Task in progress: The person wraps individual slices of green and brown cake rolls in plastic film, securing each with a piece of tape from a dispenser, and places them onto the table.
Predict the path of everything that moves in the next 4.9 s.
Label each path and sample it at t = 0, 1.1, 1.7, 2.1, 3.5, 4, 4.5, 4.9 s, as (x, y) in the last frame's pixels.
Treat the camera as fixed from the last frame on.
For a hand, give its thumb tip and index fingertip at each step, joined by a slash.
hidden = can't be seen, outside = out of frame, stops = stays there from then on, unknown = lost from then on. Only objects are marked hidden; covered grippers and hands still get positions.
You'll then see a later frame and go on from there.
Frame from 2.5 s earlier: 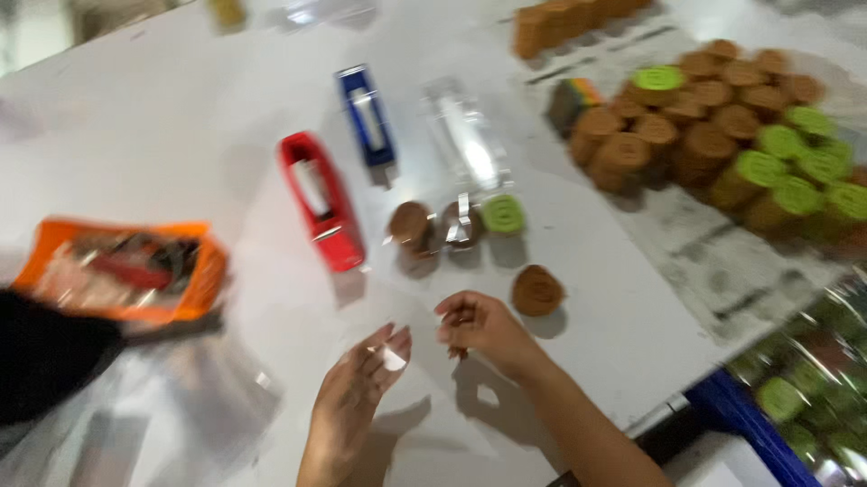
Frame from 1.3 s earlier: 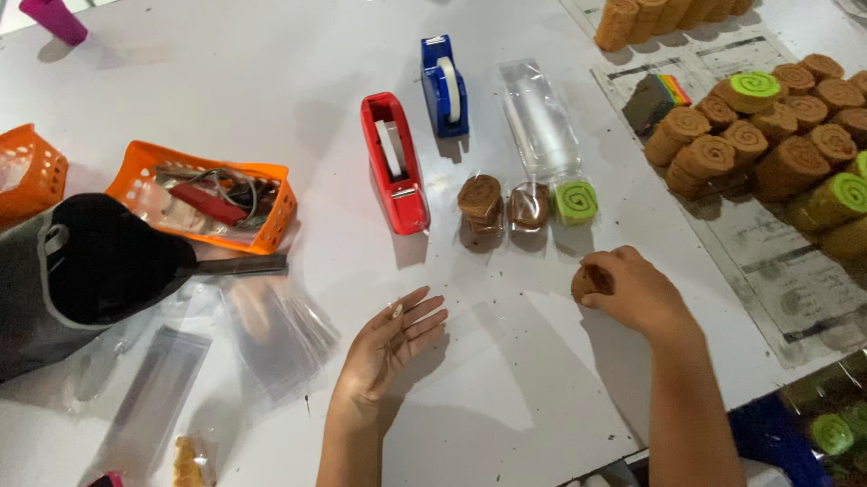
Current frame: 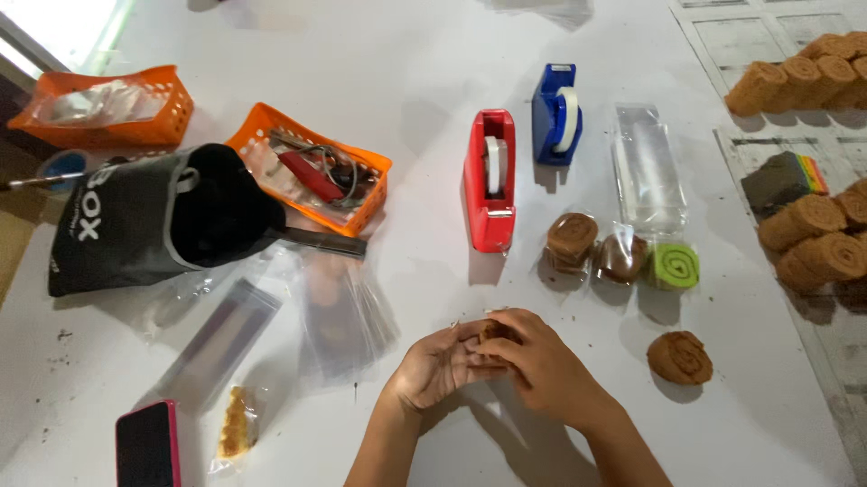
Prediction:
brown cake roll slice: (497, 334) (505, 333) (502, 334) (498, 334) (491, 327) (492, 328) (492, 325) (505, 373)
clear plastic film sheet: (467, 341) (473, 335) (487, 333) (496, 332) (497, 333) (493, 328) (492, 324) (503, 372)
left hand: (461, 328)/(500, 324) (432, 300)/(489, 322) (483, 325)/(506, 321) (498, 335)/(507, 332) (500, 331)/(500, 314) (499, 333)/(497, 313) (503, 331)/(504, 313) (501, 383)/(497, 324)
right hand: (511, 367)/(476, 347) (501, 362)/(501, 308) (495, 360)/(502, 305) (489, 366)/(503, 302) (517, 333)/(516, 339) (509, 330)/(508, 336) (506, 338)/(511, 334) (502, 362)/(502, 359)

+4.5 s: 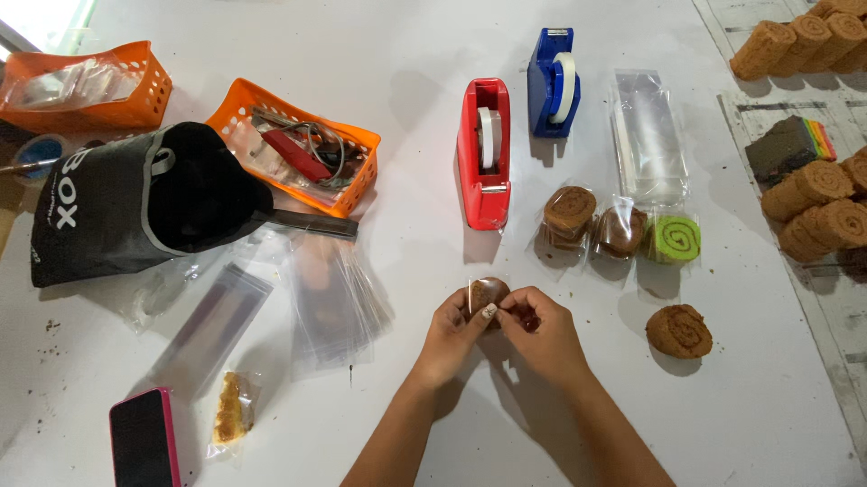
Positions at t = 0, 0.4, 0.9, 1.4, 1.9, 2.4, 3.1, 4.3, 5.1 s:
brown cake roll slice: (486, 302) (500, 349) (505, 317) (506, 316) (471, 284) (477, 280) (471, 279) (479, 291) (481, 294)
clear plastic film sheet: (486, 300) (498, 348) (504, 317) (506, 316) (471, 284) (478, 280) (471, 279) (480, 291) (481, 294)
piece of clear tape: hidden hidden hidden hidden hidden (488, 175) (494, 195) (474, 280) hidden
left hand: (497, 308)/(499, 289) (497, 359)/(492, 301) (489, 322)/(484, 278) (495, 319)/(494, 294) (455, 285)/(453, 265) (462, 283)/(459, 267) (454, 283)/(453, 265) (464, 290)/(462, 267) (472, 296)/(472, 273)
right hand: (501, 314)/(507, 310) (497, 339)/(497, 336) (513, 310)/(517, 314) (519, 303)/(521, 307) (517, 195)/(526, 188) (490, 175)/(495, 180) (492, 204)/(493, 209) (494, 269)/(468, 279) (481, 294)/(480, 256)

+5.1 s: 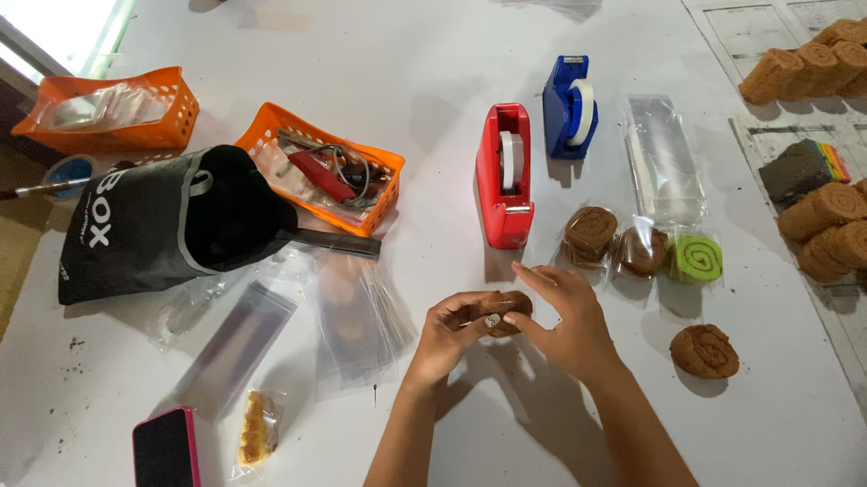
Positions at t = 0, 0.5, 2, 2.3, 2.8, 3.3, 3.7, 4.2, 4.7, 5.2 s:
brown cake roll slice: (507, 314) (502, 341) (645, 244) stops
brown cake roll slice: (704, 350) (704, 350) (704, 350) (704, 350) (704, 350) (704, 350) (704, 350) (704, 350) (708, 339) (722, 344)
clear plastic film sheet: (507, 314) (500, 337) (643, 242) stops
clear plastic film sheet: hidden hidden (370, 315) (368, 322) (429, 342) (540, 348) (559, 383) (580, 351) (543, 341) (543, 339)
left hand: (500, 316)/(498, 293) (500, 329)/(497, 289) (369, 344)/(356, 311) (359, 336)/(360, 314) (407, 337)/(434, 320) (447, 358)/(435, 320) (445, 349)/(443, 313) (525, 336)/(578, 325) (530, 336)/(545, 318) (527, 336)/(541, 315)
right hand: (509, 314)/(509, 277) (513, 334)/(514, 328) (493, 325)/(501, 323) (525, 304)/(524, 304) (505, 327)/(496, 278) (580, 340)/(587, 342) (595, 360)/(603, 370) (593, 354)/(601, 365) (670, 326)/(735, 357) (698, 351)/(726, 342)

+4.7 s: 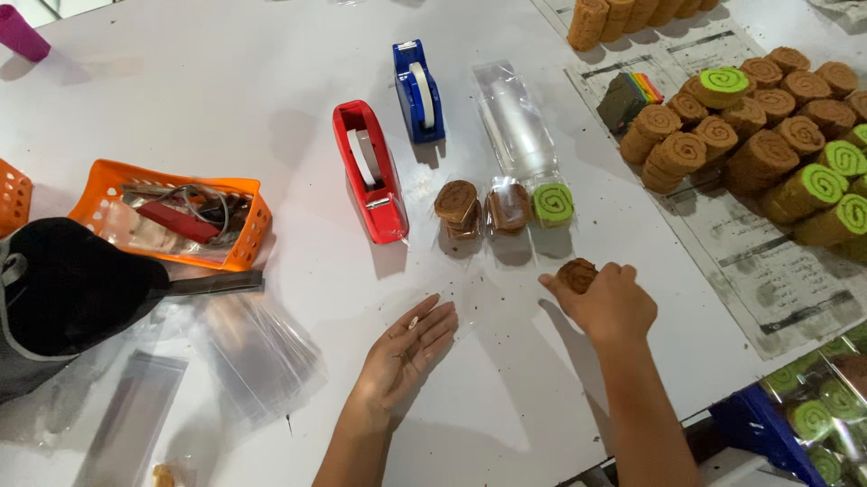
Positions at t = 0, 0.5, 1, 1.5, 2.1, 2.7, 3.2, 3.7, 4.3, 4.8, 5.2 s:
brown cake roll slice: (578, 276) (587, 278) (588, 275) (574, 278) (484, 301) (422, 318) (425, 318) (429, 317) stops
clear plastic film sheet: (436, 325) (435, 323) (436, 324) (426, 324) (425, 320) (404, 332) stops
left hand: (420, 324)/(436, 302) (416, 325)/(431, 300) (413, 324)/(428, 300) (415, 325)/(433, 305) (407, 332)/(434, 301) (391, 319)/(429, 296) (391, 316)/(428, 290) (398, 318)/(426, 289) (388, 320)/(414, 286) (385, 321)/(414, 286) (348, 309)/(422, 286)
right hand: (545, 275)/(608, 285) (569, 290)/(595, 274) (589, 297)/(596, 257) (575, 301)/(576, 261) (496, 331)/(474, 277) (438, 356)/(425, 283) (426, 360)/(428, 280) (420, 356)/(431, 286) (436, 343)/(421, 290) stops

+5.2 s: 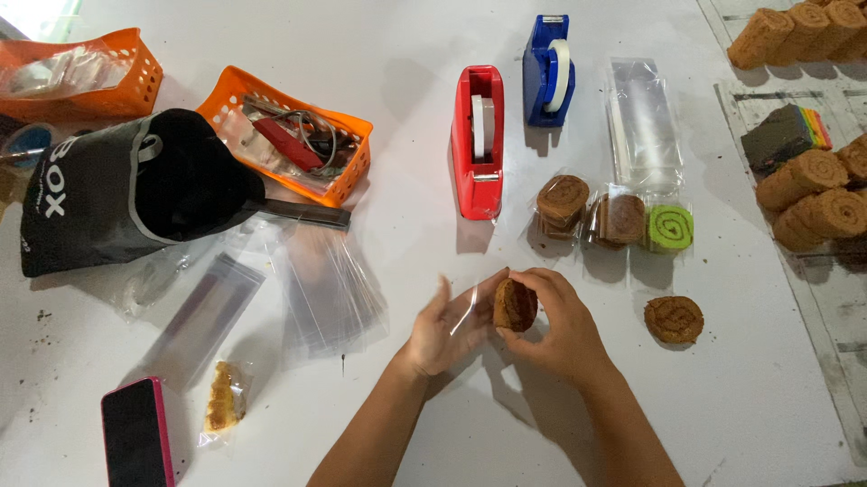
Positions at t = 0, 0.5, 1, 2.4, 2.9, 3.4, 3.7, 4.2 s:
brown cake roll slice: (515, 304) (508, 303) (490, 306) (487, 304) (489, 304) (495, 302) (495, 302) (514, 346)
clear plastic film sheet: (477, 310) (490, 305) (490, 306) (491, 310) (489, 305) (493, 300) (495, 300) (513, 345)
left hand: (433, 272)/(507, 271) (477, 288)/(514, 288) (477, 285)/(497, 292) (490, 296)/(496, 295) (489, 296)/(498, 281) (481, 298)/(498, 282) (503, 311)/(504, 283) (512, 357)/(500, 297)
right hand: (505, 329)/(511, 274) (495, 327)/(507, 276) (483, 343)/(493, 278) (507, 315)/(510, 323) (503, 310)/(512, 318) (506, 304)/(519, 312) (505, 306)/(528, 298) (518, 340)/(521, 329)

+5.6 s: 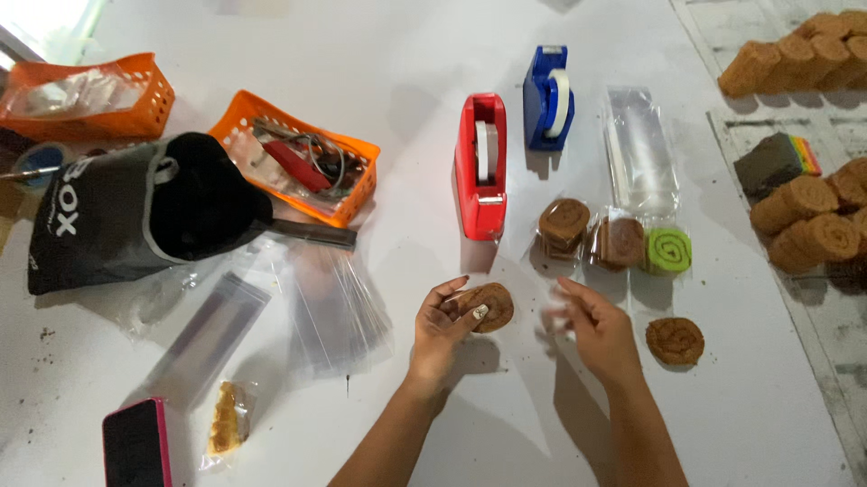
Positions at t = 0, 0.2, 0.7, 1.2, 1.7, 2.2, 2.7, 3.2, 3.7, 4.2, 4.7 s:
brown cake roll slice: (489, 307) (486, 300) (461, 285) (463, 285) (463, 287) (494, 305) (496, 310) (491, 310) (505, 324) (539, 303) (552, 293)
clear plastic film sheet: (489, 307) (486, 300) (461, 282) (461, 282) (462, 284) (494, 303) (496, 309) (491, 310) (505, 324) (540, 304) (552, 293)
piece of clear tape: hidden hidden hidden (488, 193) (493, 206) (499, 288) (496, 299) hidden hidden hidden hidden
left hand: (484, 314)/(466, 284) (481, 305)/(460, 282) (455, 291)/(433, 278) (455, 290)/(435, 278) (457, 291)/(437, 277) (488, 306)/(470, 278) (491, 311)/(474, 273) (490, 311)/(473, 274) (507, 334)/(491, 284) (482, 310)/(467, 276) (462, 310)/(481, 299)
right hand: (567, 302)/(559, 282) (542, 279)/(537, 293) (484, 188)/(490, 202) (488, 197)/(491, 209) (492, 213)/(491, 215) (521, 274)/(496, 284) (514, 289)/(493, 298) (510, 297)/(498, 289) (511, 320)/(520, 286) (551, 302)/(558, 306) (537, 293)/(572, 310)

